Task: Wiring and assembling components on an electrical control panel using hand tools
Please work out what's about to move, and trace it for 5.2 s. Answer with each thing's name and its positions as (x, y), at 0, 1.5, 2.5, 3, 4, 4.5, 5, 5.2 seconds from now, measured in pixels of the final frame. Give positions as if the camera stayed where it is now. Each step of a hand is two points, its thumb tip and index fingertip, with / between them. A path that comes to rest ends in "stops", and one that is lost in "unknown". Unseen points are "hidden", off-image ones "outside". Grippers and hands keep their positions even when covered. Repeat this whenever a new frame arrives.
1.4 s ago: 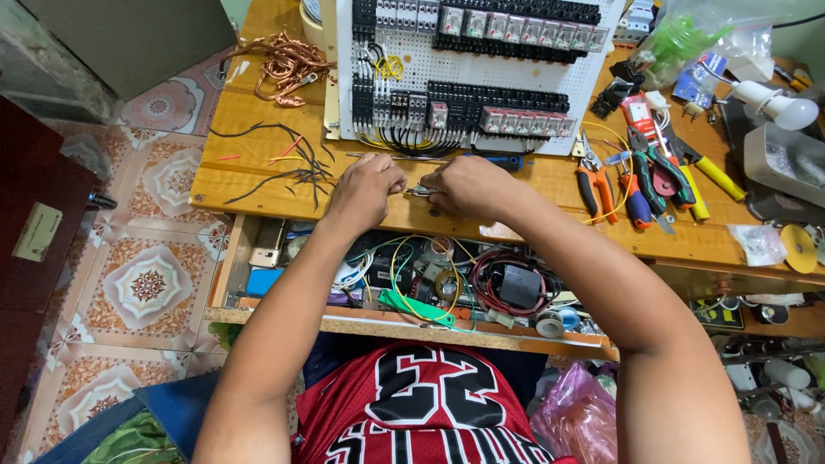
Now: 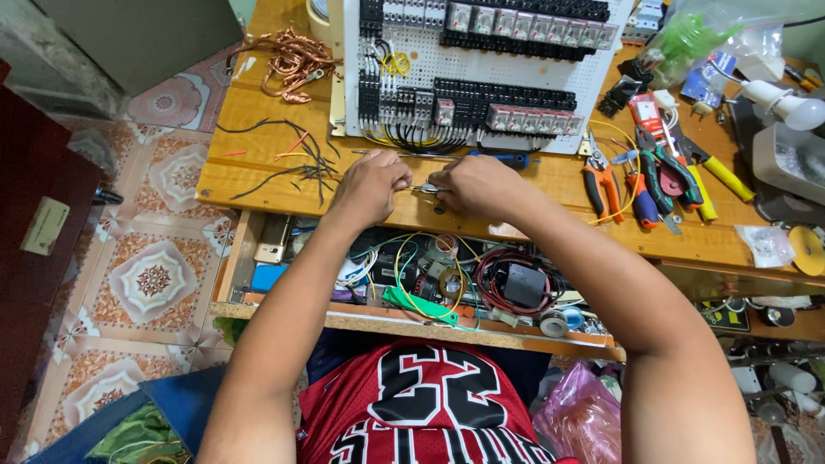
silver utility knife: (438, 189) (440, 189) (444, 185) (445, 187) (441, 188) (450, 189) (482, 170) (490, 173)
left hand: (405, 181)/(401, 188) (414, 181)/(406, 184) (412, 180)/(405, 182) (417, 192)/(409, 186) (415, 180)/(408, 188) (413, 178)/(407, 187) (415, 180)/(412, 180) (416, 181)/(417, 176)
right hand: (442, 196)/(443, 187) (444, 196)/(448, 188) (447, 194)/(446, 188) (445, 198)/(444, 188) (449, 197)/(449, 186) (454, 196)/(455, 189) (476, 182)/(474, 162) (491, 182)/(487, 164)

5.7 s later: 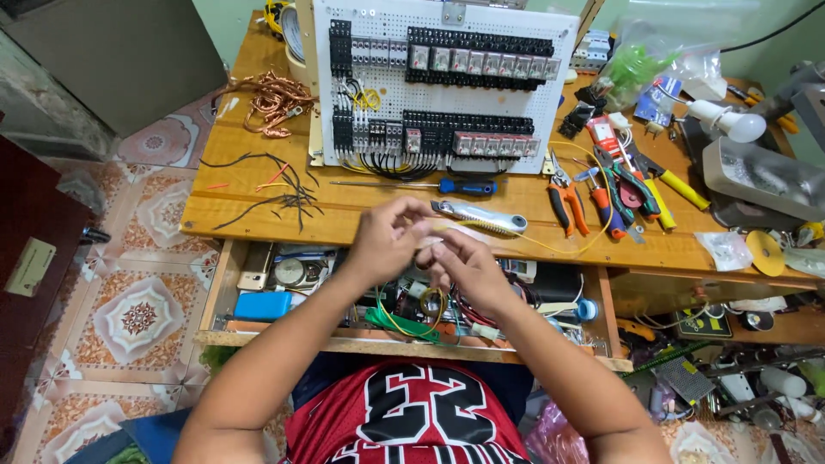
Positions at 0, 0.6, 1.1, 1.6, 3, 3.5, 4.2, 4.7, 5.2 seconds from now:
long yellow wire: (565, 251) (535, 215) (560, 223) (551, 253) (524, 196) (541, 213) (534, 273) (566, 251) (613, 271)
left hand: (428, 226)/(432, 215) (457, 233)/(456, 245) (475, 200)/(471, 212) (477, 197)/(475, 205) (448, 247)/(435, 251) (459, 254)/(419, 271) (420, 237)/(379, 270) (475, 253)/(477, 210) (547, 228)/(541, 240)
right hand: (436, 247)/(425, 231) (461, 270)/(462, 282) (476, 268)/(474, 276) (472, 280)/(472, 289) (448, 241)/(449, 250) (455, 263)/(465, 265) (507, 235)/(514, 240) (544, 180)/(549, 178) (618, 215)/(626, 186)

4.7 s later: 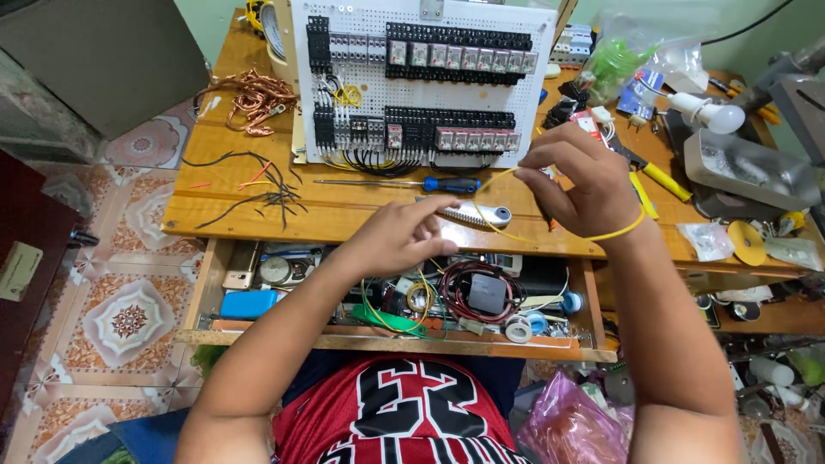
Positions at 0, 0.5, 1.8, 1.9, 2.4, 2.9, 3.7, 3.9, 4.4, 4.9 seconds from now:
long yellow wire: (541, 241) (581, 253) (637, 284) (635, 286) (631, 272) (510, 255) (435, 259) (403, 269) (364, 307) (346, 318)
left hand: (454, 245)/(456, 203) (519, 217)/(515, 229) (664, 282)/(657, 271) (662, 281)/(659, 271) (648, 292)/(597, 261) (502, 254)/(462, 282) (375, 248)/(336, 286) (364, 235)/(325, 271) (250, 273)/(227, 302) (249, 281)/(247, 291)
right hand: (518, 171)/(523, 169) (591, 203)/(597, 175) (646, 297)/(648, 299) (645, 298)/(647, 300) (653, 283)/(650, 279) (540, 259)/(548, 272) (506, 243)/(503, 236) (439, 267)/(425, 227) (336, 310)/(341, 302) (251, 292)/(267, 279)

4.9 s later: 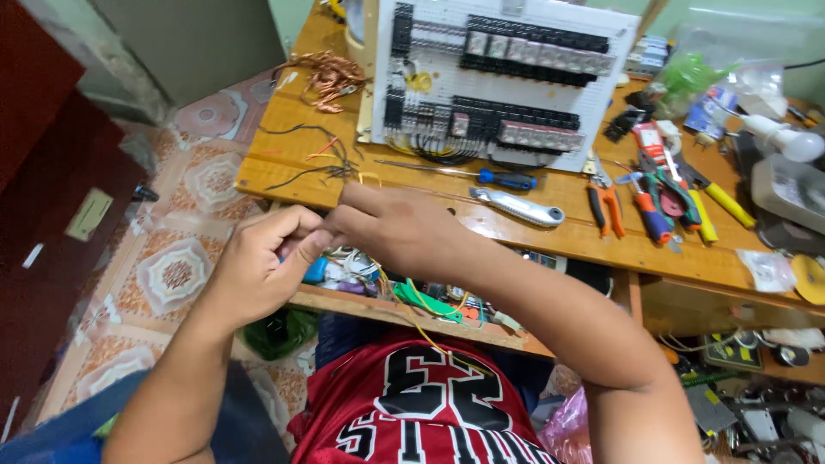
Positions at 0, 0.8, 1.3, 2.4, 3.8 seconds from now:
long yellow wire: (393, 290) (147, 322) hidden (290, 142) (290, 142)
yellow wire: hidden hidden hidden (199, 333) (184, 321)
left hand: (326, 233)/(321, 242) outside (83, 313)/(73, 314) (183, 339)/(185, 334) (196, 342)/(210, 336)
right hand: (331, 241)/(345, 232) (330, 118)/(351, 120) (301, 85)/(313, 98) (208, 331)/(215, 326) (196, 349)/(227, 345)

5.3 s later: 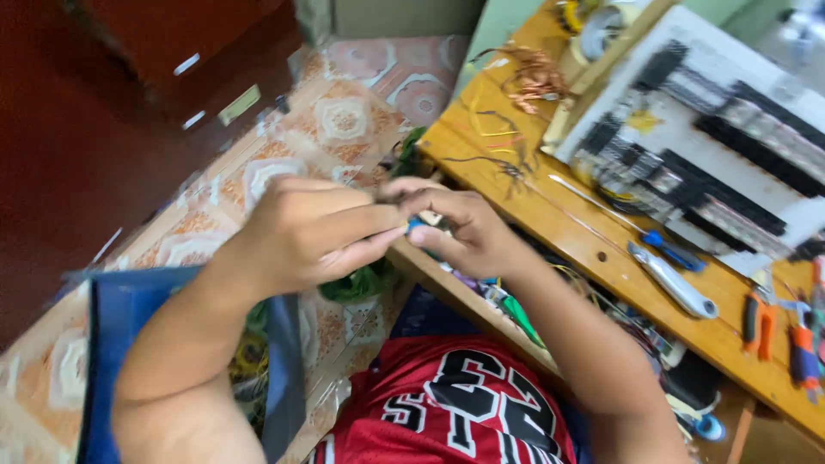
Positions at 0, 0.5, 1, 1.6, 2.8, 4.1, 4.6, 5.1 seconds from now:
silver utility knife: (673, 281) (673, 281) (673, 281) (673, 281) (717, 265) (644, 262) (640, 252) (628, 248)
yellow wire: (402, 222) (654, 306) (699, 285) (669, 273) (669, 294) (613, 249) (607, 243) (608, 239)
left hand: (396, 223)/(403, 223) (561, 262)/(611, 277) (652, 258)/(654, 253) (627, 248)/(628, 244) (602, 245)/(600, 243) (604, 240)/(597, 238) (595, 234)/(592, 230) (596, 230)/(601, 231)
right hand: (405, 233)/(390, 217) (695, 333)/(684, 319) (740, 314)/(735, 319) (698, 289)/(697, 292) (714, 286)/(723, 245) (639, 268)/(631, 246) (635, 261)/(625, 243) (627, 256)/(622, 242)

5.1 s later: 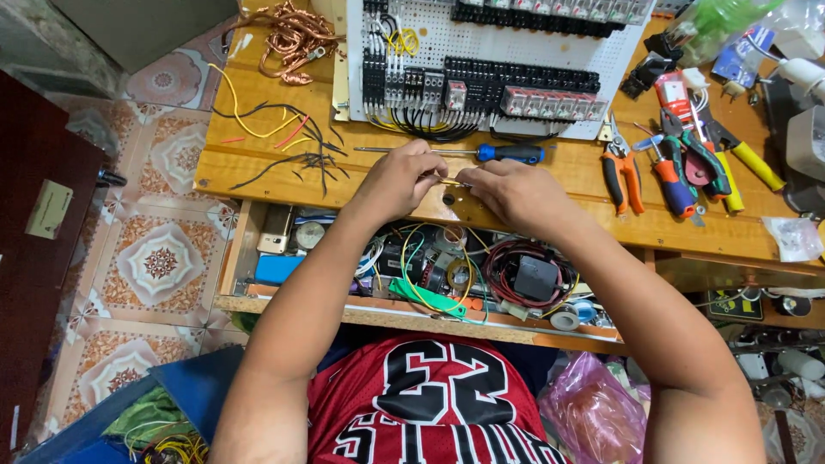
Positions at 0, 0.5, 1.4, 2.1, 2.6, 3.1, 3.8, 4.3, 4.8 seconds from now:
left hand: (436, 179)/(441, 178) (430, 181)/(437, 183) (437, 177)/(436, 175) (433, 174)/(436, 176) (429, 175)/(438, 181) (420, 181)/(428, 186) stops

